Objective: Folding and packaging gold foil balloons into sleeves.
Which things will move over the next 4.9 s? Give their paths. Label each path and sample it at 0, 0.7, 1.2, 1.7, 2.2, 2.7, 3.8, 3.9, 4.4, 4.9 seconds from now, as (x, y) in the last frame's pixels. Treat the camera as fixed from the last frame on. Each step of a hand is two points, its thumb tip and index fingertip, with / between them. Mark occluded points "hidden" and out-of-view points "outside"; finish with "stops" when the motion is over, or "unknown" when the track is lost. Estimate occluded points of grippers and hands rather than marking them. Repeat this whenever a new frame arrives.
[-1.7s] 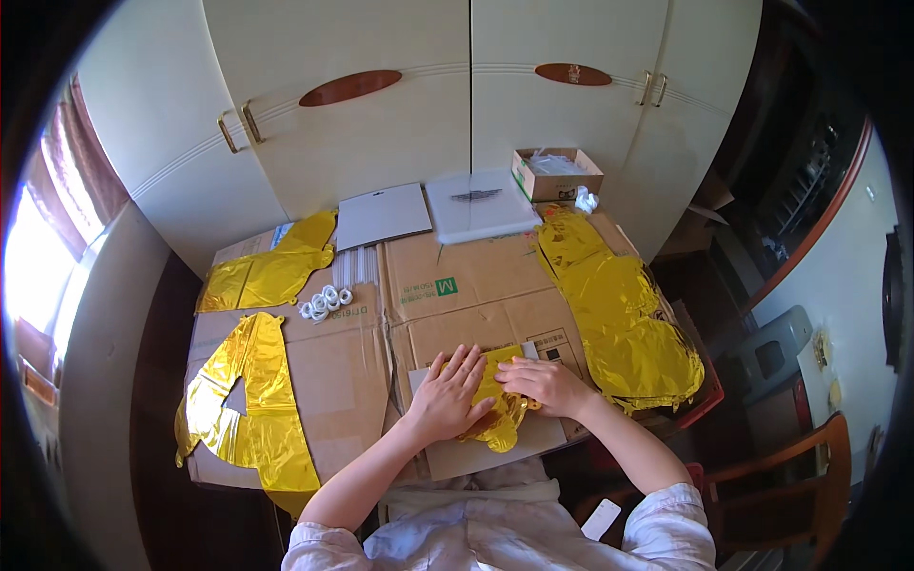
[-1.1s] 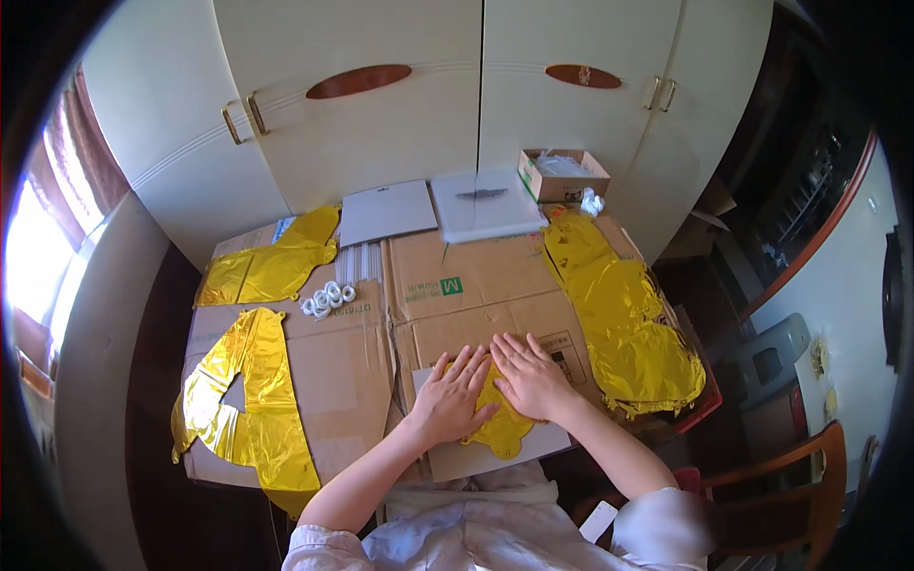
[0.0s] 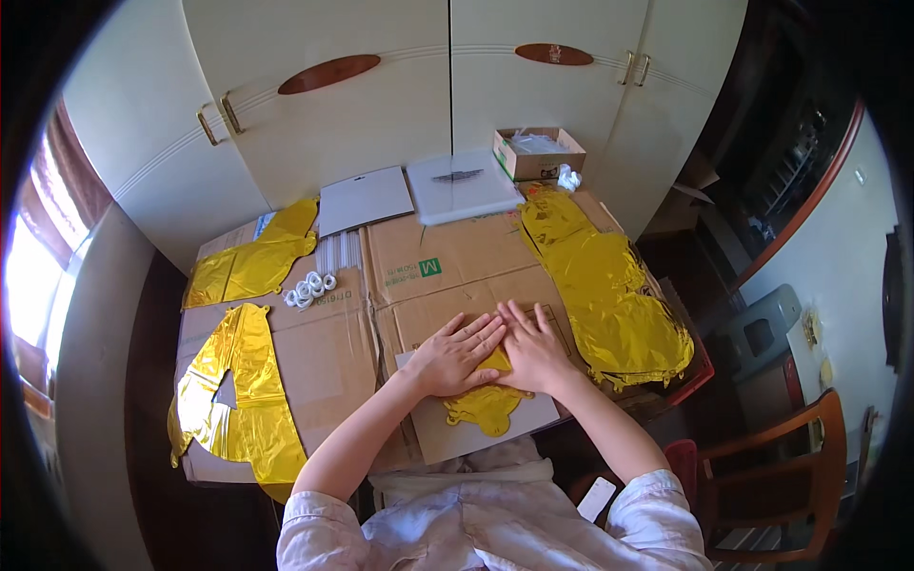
folded gold foil balloon: (486, 385) (482, 384) (480, 384) (478, 386) (469, 387) (463, 385) (462, 381) (463, 383) (468, 386) (467, 395)
grey backing card: (478, 400) (484, 397) (639, 294) (582, 317) stops
right hand: (490, 371)/(502, 314) (545, 417)/(538, 410) (696, 342)/(692, 331) (595, 386)/(593, 371) (500, 417)/(488, 399) (480, 393)/(476, 375) (470, 405)/(464, 387) (470, 410)/(463, 391) (469, 421)/(457, 398) (485, 412)/(484, 377)

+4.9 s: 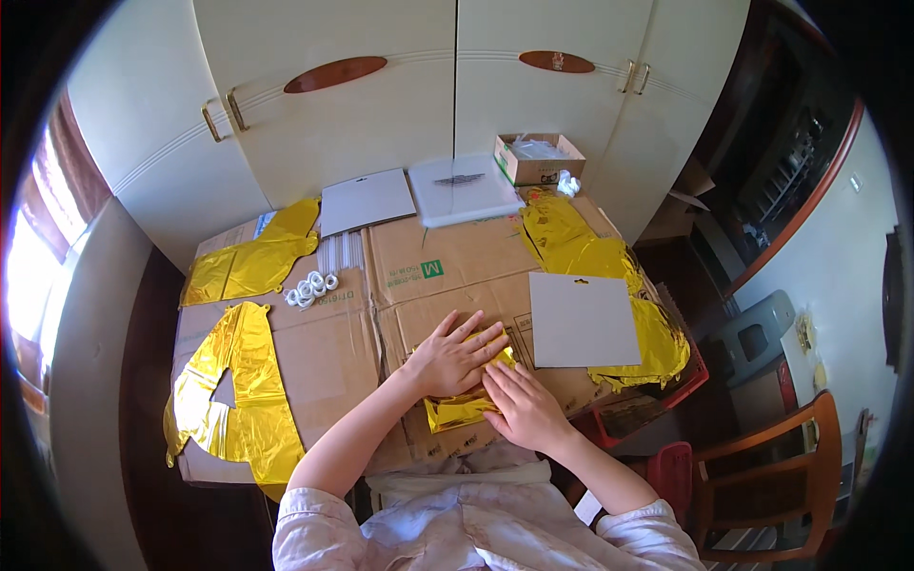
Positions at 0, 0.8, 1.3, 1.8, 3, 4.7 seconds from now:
folded gold foil balloon: (468, 395) (469, 387) (468, 390) (474, 412) (534, 371) (472, 407)
grey backing card: (583, 320) (583, 320) (583, 320) (583, 320) (499, 361) (464, 385)
left hand: (486, 369)/(505, 337) (485, 354)/(492, 315) (488, 369)/(501, 330) (443, 469)/(457, 429) (458, 454)/(464, 405) (498, 473)/(502, 457)
right hand: (486, 412)/(486, 378) (488, 415)/(486, 388) (482, 438)/(487, 389) (507, 446)/(496, 427) (578, 370)/(570, 369) (434, 402)/(413, 385)

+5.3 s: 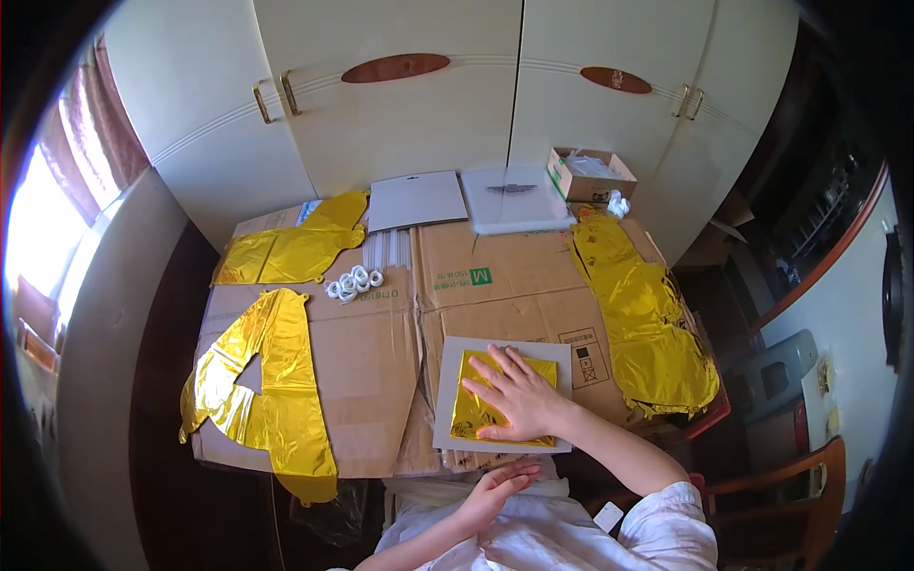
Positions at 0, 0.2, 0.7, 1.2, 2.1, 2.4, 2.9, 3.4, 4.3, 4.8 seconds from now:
folded gold foil balloon: (500, 400) (502, 403) (503, 403) (501, 403) (502, 403) (502, 402) (501, 403) (492, 437) (451, 449) (426, 447)
grey backing card: (501, 395) (504, 396) (503, 396) (503, 396) (504, 395) (504, 395) (503, 396) (492, 428) (451, 437) (426, 431)
left hand: (524, 477)/(535, 464) (524, 478)/(538, 466) (526, 482)/(537, 465) (428, 410)/(446, 383) (473, 425)/(471, 374) (476, 436)/(467, 373) (477, 438)/(465, 373) (486, 498)/(492, 489) (441, 492)/(444, 475) (425, 485)/(420, 471)
right hand: (479, 434)/(467, 379) (481, 440)/(467, 385) (482, 442)/(463, 386) (481, 440)/(471, 370) (480, 440)/(472, 372) (478, 440)/(477, 364) (507, 435)/(511, 361) (497, 470)/(500, 394) (523, 542)/(489, 555) (529, 239)/(525, 234)

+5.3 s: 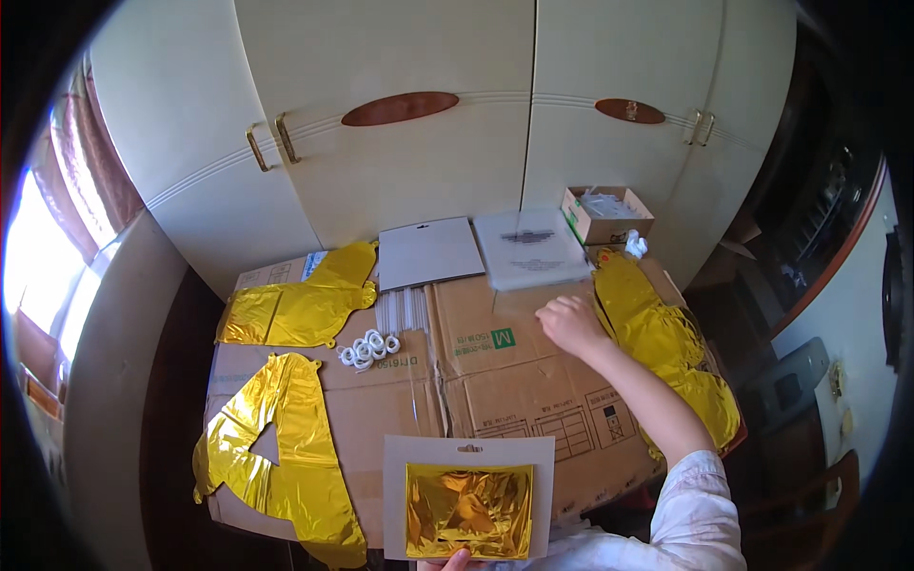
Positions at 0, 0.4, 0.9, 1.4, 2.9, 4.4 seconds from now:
folded gold foil balloon: (468, 511) (446, 521) (449, 518) (451, 520) (494, 521) (496, 505)
grey backing card: (468, 498) (445, 510) (449, 508) (451, 511) (493, 511) (494, 496)
clear plastic sleeve with warning text: (536, 271) (518, 381) (533, 395) (541, 412) (515, 438) (493, 492)
left hand: (464, 549)/(462, 537) (440, 559)/(439, 543) (446, 555)/(449, 543) (450, 556)/(452, 544) (484, 554)/(495, 547) (491, 551)/(496, 546)
right hand: (544, 321)/(543, 318) (541, 455)/(536, 441) (547, 446)/(545, 424) (540, 473)/(547, 449) (527, 488)/(525, 485) (516, 536)/(513, 531)

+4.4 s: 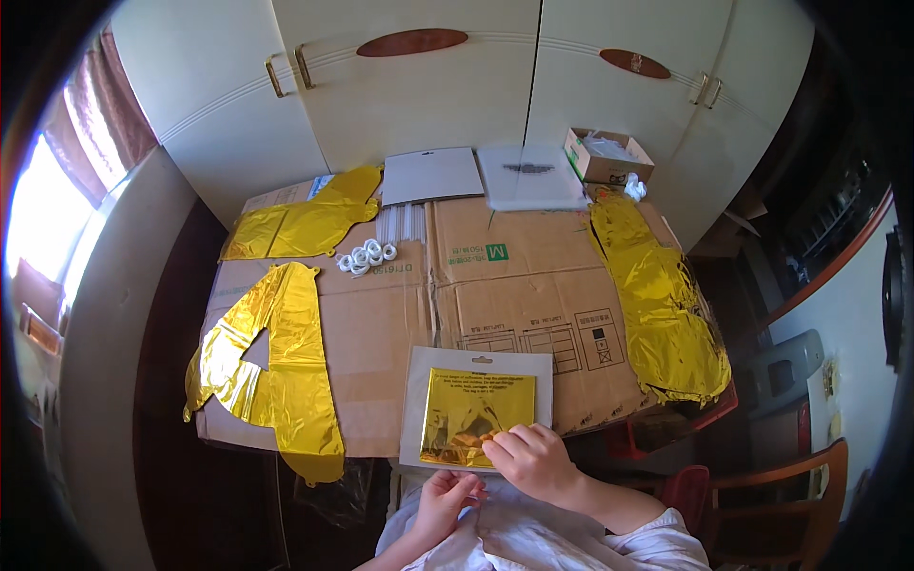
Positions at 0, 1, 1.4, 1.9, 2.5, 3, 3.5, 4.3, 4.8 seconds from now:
folded gold foil balloon: (478, 418) (479, 404) (477, 391) (500, 378) (511, 366) (514, 348) (516, 333) (514, 329) (512, 348)
grey backing card: (477, 408) (478, 396) (476, 383) (498, 368) (506, 357) (509, 343) (511, 330) (509, 324) (507, 343)
clear plastic sleeve with warning text: (477, 408) (478, 397) (475, 387) (498, 373) (506, 361) (509, 348) (511, 335) (509, 329) (507, 348)
white ribbon coil: hidden hidden hidden hidden hidden (418, 338) (503, 376) hidden hidden
left hand: (471, 476)/(477, 472) (464, 460)/(480, 465) (468, 458)/(485, 464) (436, 451)/(436, 444) (361, 267)/(358, 267) (414, 355)/(411, 352) (489, 398)/(502, 380) (542, 412)/(516, 365) (489, 426)/(473, 407)
right hand: (496, 455)/(494, 448) (474, 458)/(466, 434) (479, 441)/(473, 420) (500, 430)/(504, 410) (519, 416)/(511, 405) (530, 404)/(526, 396) (532, 381)/(529, 375) (533, 373)/(531, 365) (521, 399)/(517, 393)

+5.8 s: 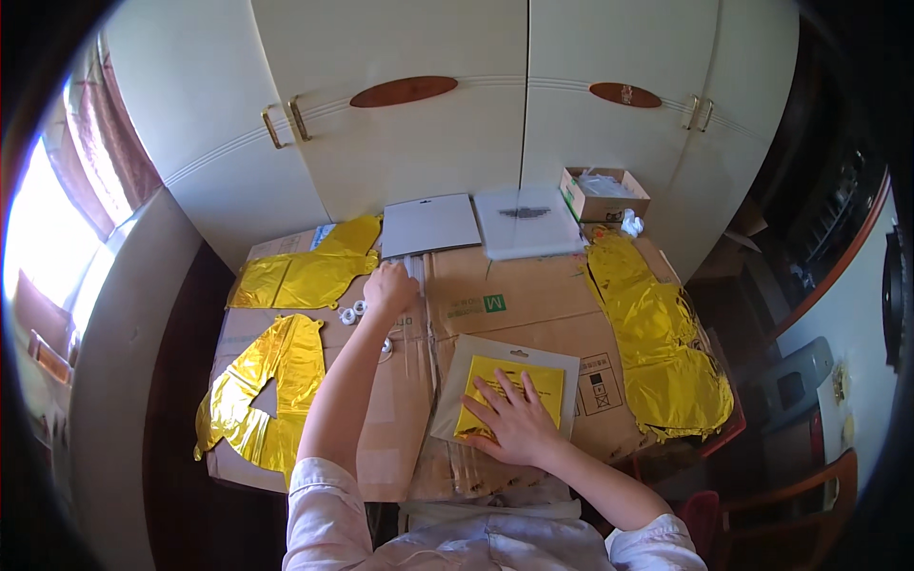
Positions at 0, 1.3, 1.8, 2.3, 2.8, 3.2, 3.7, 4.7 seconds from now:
folded gold foil balloon: (510, 400) (510, 401) (509, 401) (511, 402) (513, 400) (513, 401) (507, 397) (515, 435)
grey backing card: (507, 393) (508, 394) (506, 394) (507, 396) (506, 394) (506, 395) (501, 391) (511, 428)
clear plastic sleeve with warning text: (507, 397) (506, 400) (506, 400) (509, 401) (507, 400) (508, 401) (503, 397) (511, 435)
left hand: (406, 281)/(400, 279) (443, 446)/(434, 448) (448, 446)/(446, 440) (460, 464)/(461, 452) (444, 466)/(451, 456) (449, 474)/(463, 452) (450, 476)/(467, 451) (453, 502)/(461, 481)
right hand: (468, 443)/(467, 397) (470, 442)/(478, 402) (470, 446)/(475, 402) (487, 446)/(482, 410) (470, 484)/(464, 475) (466, 480)/(465, 472) (478, 487)/(481, 482) (681, 454)/(693, 439)

